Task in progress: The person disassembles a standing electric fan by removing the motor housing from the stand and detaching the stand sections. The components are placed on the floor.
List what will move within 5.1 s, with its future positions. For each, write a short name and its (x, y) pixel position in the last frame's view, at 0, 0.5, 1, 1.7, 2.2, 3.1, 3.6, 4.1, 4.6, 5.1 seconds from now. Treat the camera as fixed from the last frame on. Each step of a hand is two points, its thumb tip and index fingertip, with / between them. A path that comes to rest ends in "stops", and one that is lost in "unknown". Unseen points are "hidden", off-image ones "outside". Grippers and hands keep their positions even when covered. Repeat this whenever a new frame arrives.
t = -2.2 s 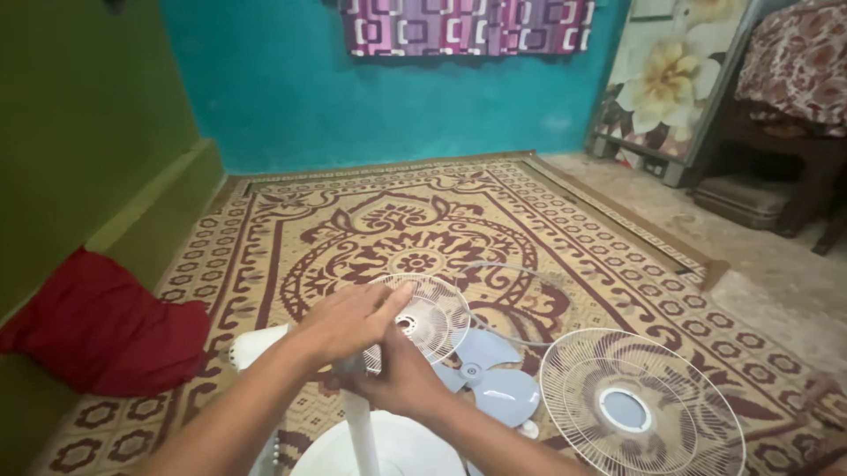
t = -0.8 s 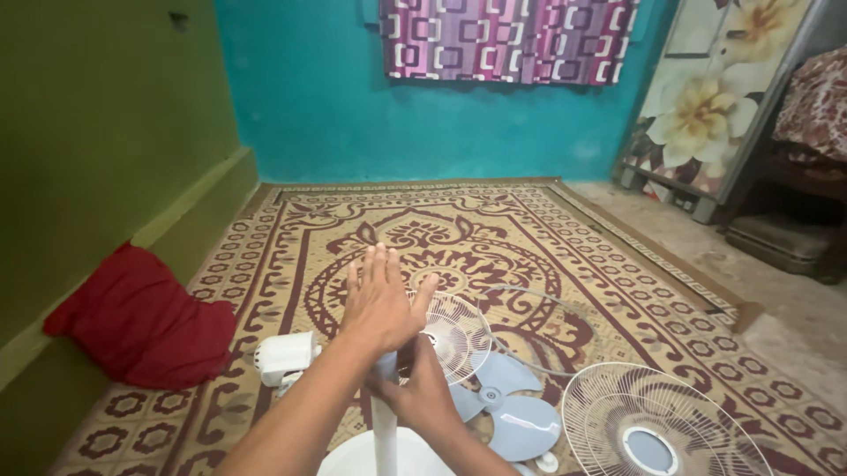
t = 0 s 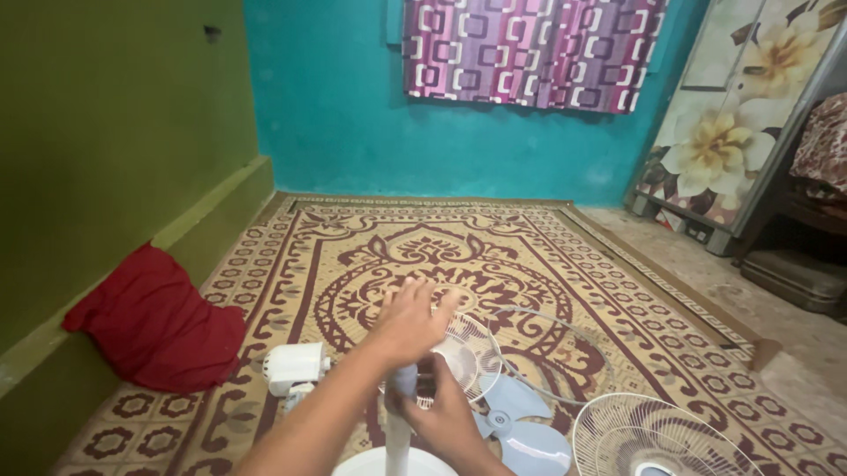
left hand: (455, 296)/(428, 280) (391, 338)/(381, 301) (412, 387)/(398, 341) (420, 392)/(388, 361) (408, 391)/(399, 355) (408, 398)/(386, 358) (406, 390)/(379, 364) (409, 394)/(386, 359) (411, 399)/(390, 360) (375, 393)/(371, 370)
right hand: (392, 395)/(409, 360) (415, 390)/(424, 327) (426, 392)/(395, 335) (443, 383)/(393, 337) (425, 396)/(394, 337) (417, 408)/(397, 338) (419, 407)/(397, 339) (415, 413)/(399, 340) (412, 416)/(394, 340) (420, 404)/(395, 337)

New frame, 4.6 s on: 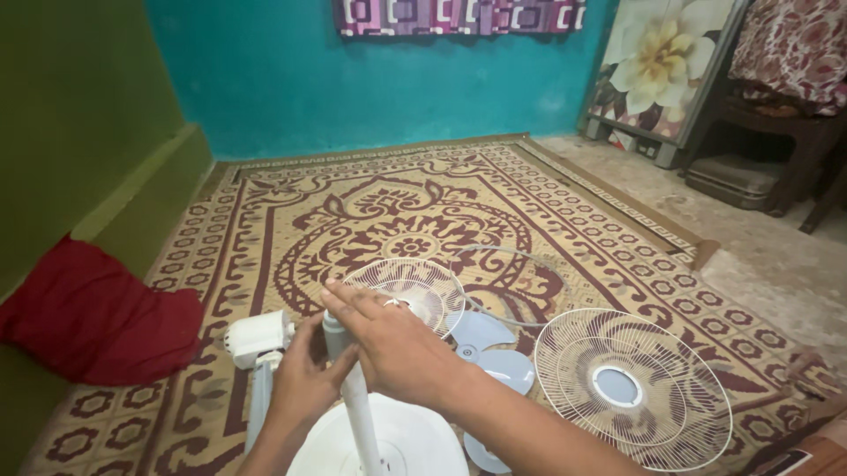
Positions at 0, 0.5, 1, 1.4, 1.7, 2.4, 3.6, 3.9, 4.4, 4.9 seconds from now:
left hand: (360, 346)/(336, 312) (321, 346)/(318, 324) (265, 343)/(317, 329) (294, 308)/(342, 311) (245, 348)/(294, 335) (270, 318)/(309, 302) (350, 349)/(290, 302) (363, 335)/(326, 269) (359, 346)/(316, 284) (359, 340)/(340, 314)
right hand: (353, 362)/(324, 290) (359, 349)/(324, 287) (340, 339)/(331, 290) (339, 340)/(330, 292) (341, 339)/(330, 291) (346, 336)/(334, 287) (339, 347)/(333, 288) (345, 352)/(344, 286) (371, 339)/(366, 297) (357, 377)/(372, 356)

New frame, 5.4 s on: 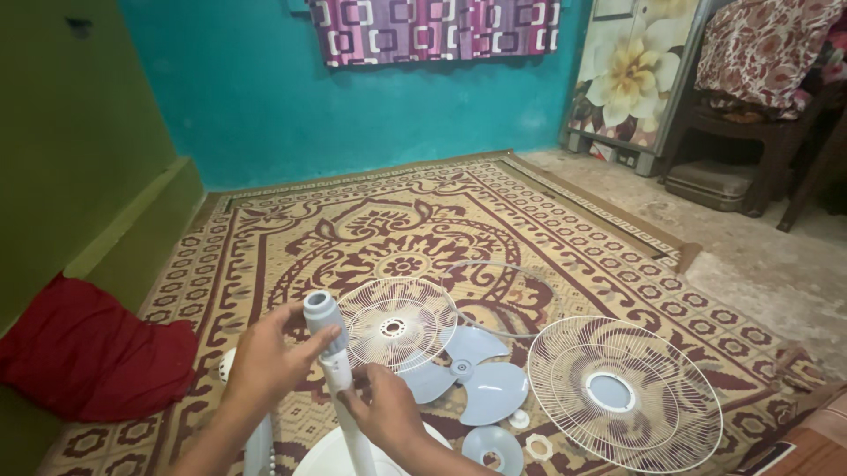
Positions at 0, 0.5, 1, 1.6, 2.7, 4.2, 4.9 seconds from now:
grey-blue ribbed plastic locking collar: (324, 321) (309, 290) (271, 301) (272, 322) (257, 355) (269, 355) (281, 368)
left hand: (335, 333)/(318, 311) (320, 302)/(300, 280) (284, 312)/(259, 287) (284, 338)/(260, 310) (273, 371)/(257, 333) (240, 350)/(284, 358) (250, 349)/(292, 366)
right hand: (341, 394)/(352, 380) (346, 394)/(355, 377) (347, 389)/(352, 373) (328, 364)/(340, 339) (316, 355)/(326, 338) (315, 354)/(328, 333) (316, 357)/(325, 330)

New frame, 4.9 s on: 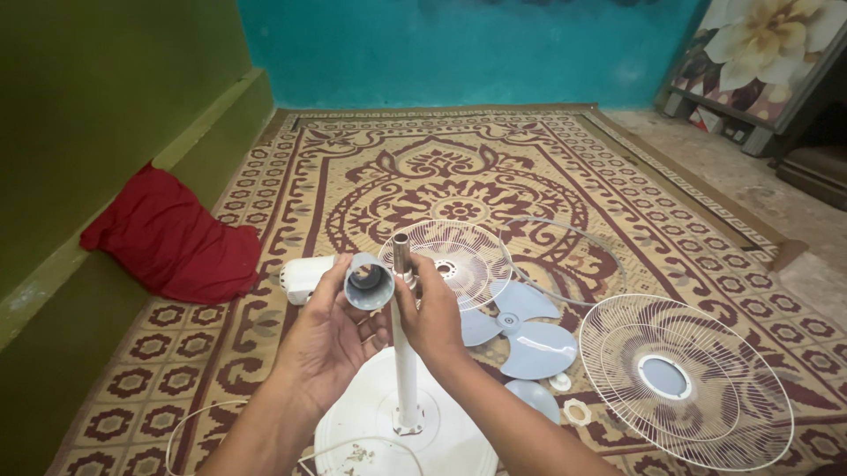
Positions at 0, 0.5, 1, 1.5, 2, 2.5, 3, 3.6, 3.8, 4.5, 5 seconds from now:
grey-blue ribbed plastic locking collar: (368, 282) (365, 279) (367, 280) (366, 261) (374, 272) (364, 272) (356, 267) (369, 278) (378, 284) (346, 289) (353, 296)
left hand: (342, 258)/(377, 283) (337, 260)/(377, 282) (340, 262)/(381, 284) (379, 290)/(358, 244) (383, 298)/(369, 249) (364, 286)/(331, 250) (353, 288)/(357, 275) (362, 291)/(339, 257) (375, 322)/(372, 268) (357, 312)/(340, 263) (358, 318)/(339, 265)
right hand: (394, 280)/(405, 255) (392, 278)/(405, 255) (394, 281)/(405, 254) (394, 280)/(404, 256) (397, 279)/(407, 254) (405, 280)/(413, 250) (406, 284)/(394, 268) (384, 300)/(377, 293) (381, 312)/(382, 286) (362, 339)/(341, 292) (321, 344)/(346, 295)

